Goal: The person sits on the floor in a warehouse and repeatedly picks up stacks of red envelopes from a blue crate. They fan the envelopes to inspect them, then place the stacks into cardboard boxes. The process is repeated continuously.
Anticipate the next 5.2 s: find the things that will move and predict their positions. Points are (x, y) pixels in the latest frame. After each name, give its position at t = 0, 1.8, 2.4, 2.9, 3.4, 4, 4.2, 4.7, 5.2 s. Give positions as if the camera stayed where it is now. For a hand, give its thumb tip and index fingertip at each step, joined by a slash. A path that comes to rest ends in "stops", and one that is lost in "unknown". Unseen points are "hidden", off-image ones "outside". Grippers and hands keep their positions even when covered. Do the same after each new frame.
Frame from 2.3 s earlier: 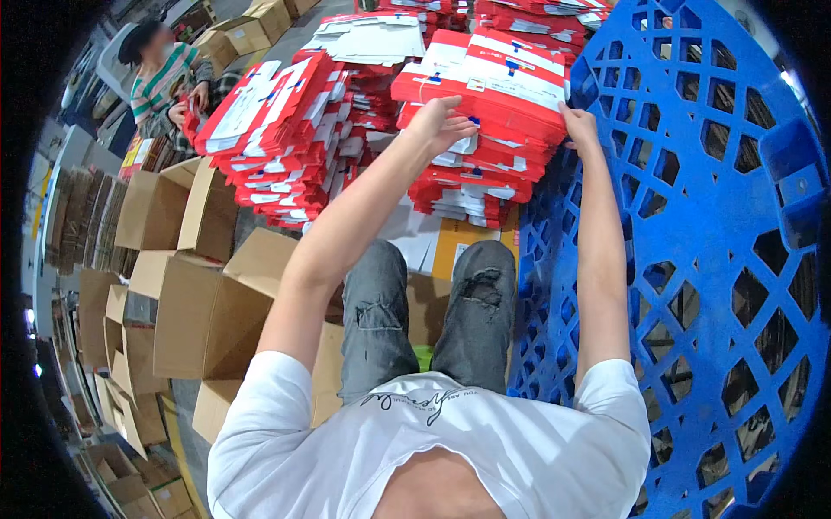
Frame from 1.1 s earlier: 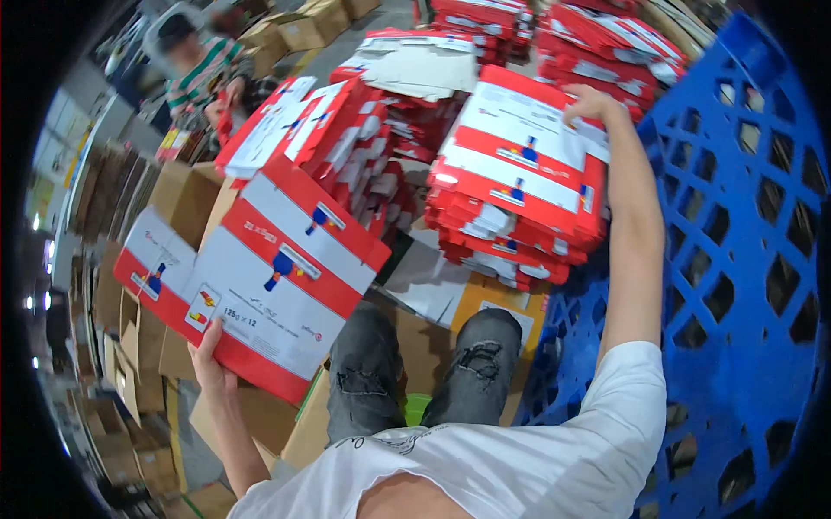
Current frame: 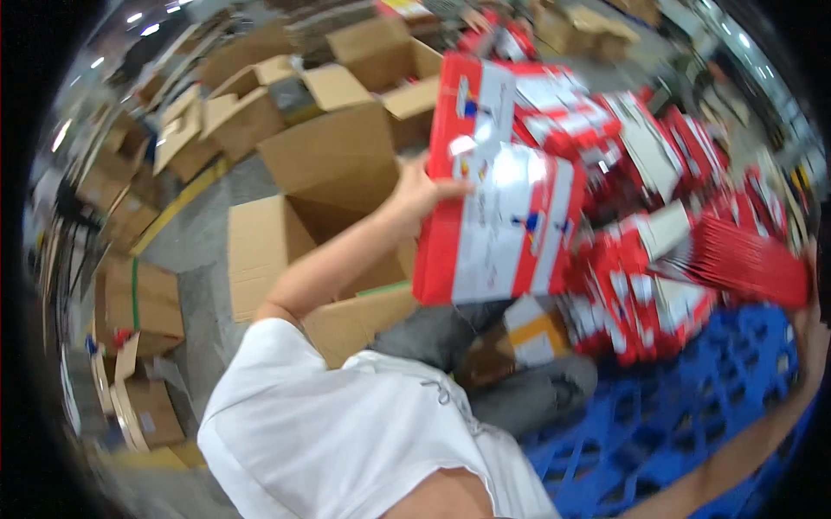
banded bundle of red and white flat cartons: (496, 208) (525, 301) (536, 309) (527, 310) (545, 314) (535, 301) stops
banded bundle of red and white flat cartons: (747, 263) (543, 336) (556, 340) (554, 335) (560, 335) (549, 318) (551, 319) (554, 321) (557, 324)
left hand: (478, 189)/(468, 159) (546, 308)/(536, 279) (551, 320)/(555, 290) (542, 313)/(548, 292) (544, 358)/(573, 339) (515, 359)/(540, 342) (513, 355)/(539, 341) (518, 346)/(549, 337) (516, 340)/(548, 337)
right hand: (794, 302)/(805, 254) (562, 328)/(561, 318) (563, 331)/(565, 320) (560, 327)/(563, 315) (562, 328)/(593, 317) (566, 319)/(576, 308) (572, 323)/(586, 314) (568, 319)/(577, 322) (574, 335)/(583, 313)

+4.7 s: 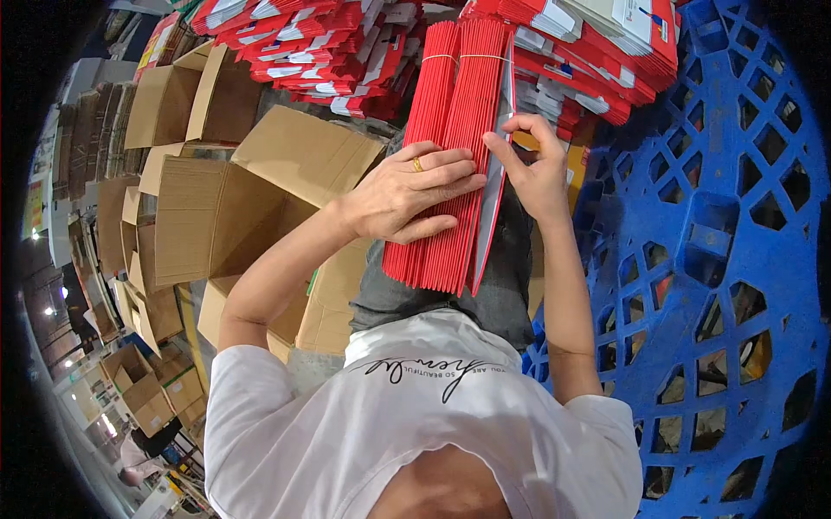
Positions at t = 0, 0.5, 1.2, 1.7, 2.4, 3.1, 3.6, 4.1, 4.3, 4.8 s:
banded bundle of red and white flat cartons: (471, 156) (479, 156) (485, 156) (489, 155) (492, 156) (494, 156) (494, 156) (498, 157) stops
left hand: (451, 224)/(480, 180) (444, 218)/(480, 181) (447, 222)/(480, 181) (446, 217)/(476, 177) (441, 208)/(476, 177) (436, 205)/(473, 180) (436, 204)/(470, 172) (438, 205)/(475, 172) stops
right hand: (488, 137)/(505, 128) (518, 147)/(500, 113) (513, 150)/(499, 105) (485, 143)/(509, 116) (510, 144)/(489, 112) (504, 135)/(520, 112) (511, 137)/(508, 114) (484, 134)/(509, 115) (505, 136)/(511, 104) (505, 138)/(506, 111)

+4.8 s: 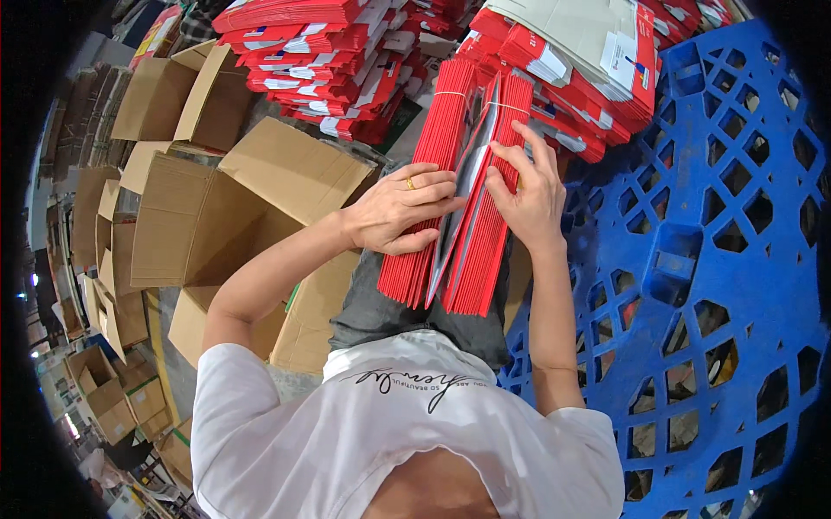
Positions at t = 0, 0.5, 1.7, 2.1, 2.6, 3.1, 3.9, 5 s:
banded bundle of red and white flat cartons: (430, 179) (430, 180) (432, 178) (438, 179) (438, 179) (438, 178) (444, 176) (457, 190)
banded bundle of red and white flat cartons: (488, 192) (487, 193) (492, 197) (489, 200) (491, 201) (488, 203) (496, 203) (510, 209)
left hand: (430, 233)/(465, 201) (435, 236)/(461, 201) (424, 227)/(447, 193) (441, 229)/(463, 195) (441, 226)/(465, 191) (440, 228)/(462, 194) (449, 232)/(470, 187) (460, 229)/(475, 186)
right hand: (493, 172)/(497, 147) (478, 162)/(496, 147) (488, 163)/(483, 146) (458, 161)/(487, 155) (482, 163)/(477, 137) (467, 160)/(485, 150) (482, 161)/(496, 148) (484, 147)/(510, 147)

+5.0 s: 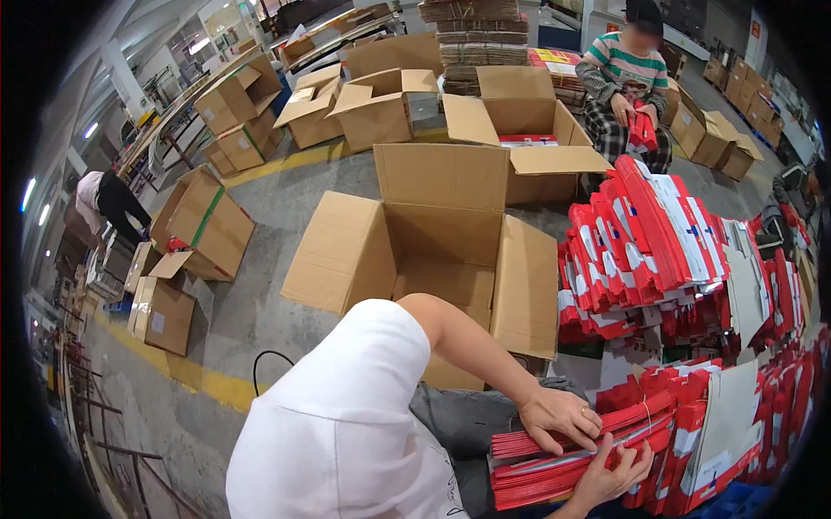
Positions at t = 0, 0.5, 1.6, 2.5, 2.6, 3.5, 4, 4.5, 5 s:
left hand: (555, 457)/(588, 449) (554, 454)/(585, 447) (548, 448)/(581, 440) (552, 443)/(587, 443) (552, 443)/(587, 443) (554, 425)/(588, 437) (556, 431)/(582, 436) (552, 425)/(577, 427) (554, 436)/(584, 440)
right hand: (616, 438)/(621, 453) (611, 443)/(622, 431) (603, 439)/(615, 441) (607, 448)/(642, 432) (605, 448)/(636, 429) (596, 433)/(613, 444) (598, 445)/(614, 448) (600, 456)/(631, 448) (600, 450)/(614, 440)

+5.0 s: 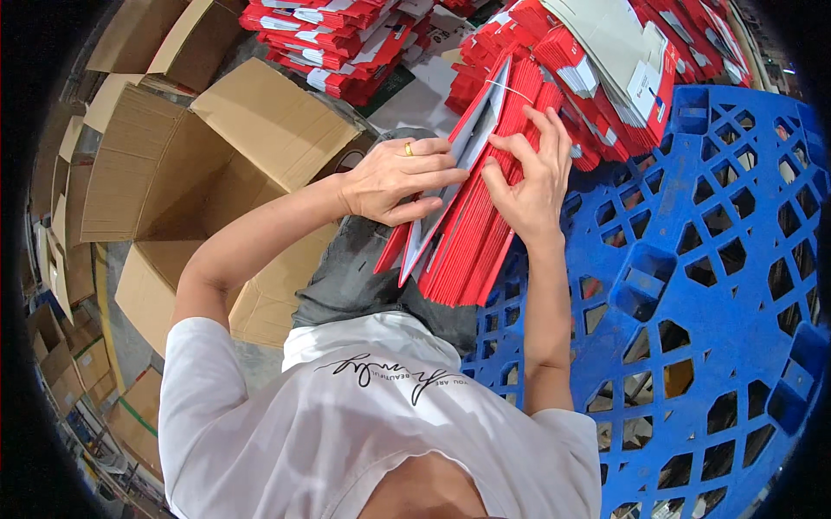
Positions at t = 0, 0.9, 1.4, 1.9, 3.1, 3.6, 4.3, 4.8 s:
banded bundle of red and white flat cartons: (462, 176) (464, 178) (456, 170) (426, 163) (318, 277) (276, 300) (269, 254) (248, 244)
banded bundle of red and white flat cartons: (503, 201) (501, 199) (502, 190) (488, 188) (328, 170) (248, 195) (237, 208) (264, 215)
left hand: (431, 200)/(463, 173) (437, 208)/(451, 173) (469, 229)/(438, 122) (440, 196)/(413, 117) (248, 206)/(264, 193) (202, 242)/(224, 231) (235, 240)/(236, 241) (227, 234)/(227, 238)
right hand: (493, 163)/(495, 141) (485, 156)/(490, 136) (543, 175)/(526, 123) (500, 182)/(473, 158) (416, 164)/(430, 135) (303, 139)/(311, 149) (246, 195)/(262, 176) (486, 72)/(482, 61)

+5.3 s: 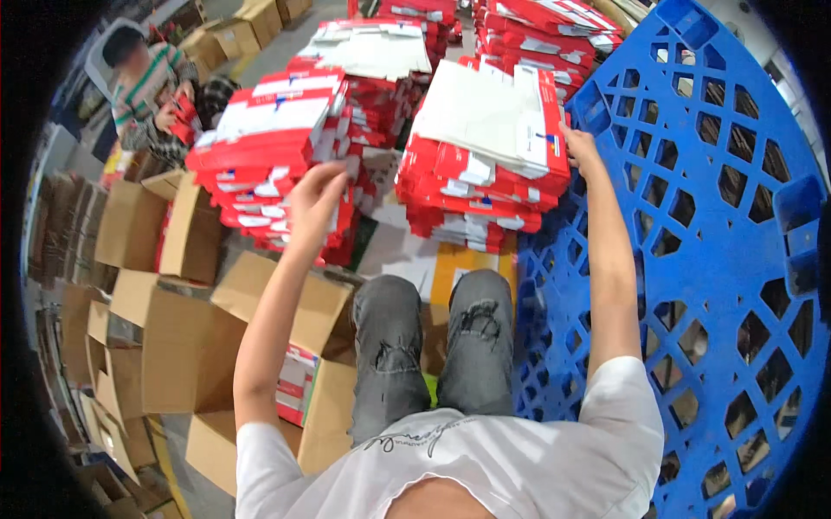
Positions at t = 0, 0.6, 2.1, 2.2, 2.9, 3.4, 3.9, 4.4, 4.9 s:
banded bundle of red flat cartons with gray back: (491, 114) (485, 120) (756, 163) (682, 162) (463, 265) (451, 275) (463, 293) (443, 299) (426, 299)
banded bundle of red and white flat cartons: hidden hidden (433, 213) (387, 268) (427, 301) (417, 295) (430, 311) (409, 315) (392, 311)
left hand: (340, 179)/(339, 168) (442, 115)/(425, 114) (366, 208)/(423, 187) (384, 289)/(424, 284) (431, 311)/(453, 308) (421, 311)/(441, 306) (430, 319)/(453, 314) (408, 315)/(443, 298) (435, 355)/(452, 330)
right hand: (558, 120)/(558, 131) (543, 110)/(535, 120) unknown

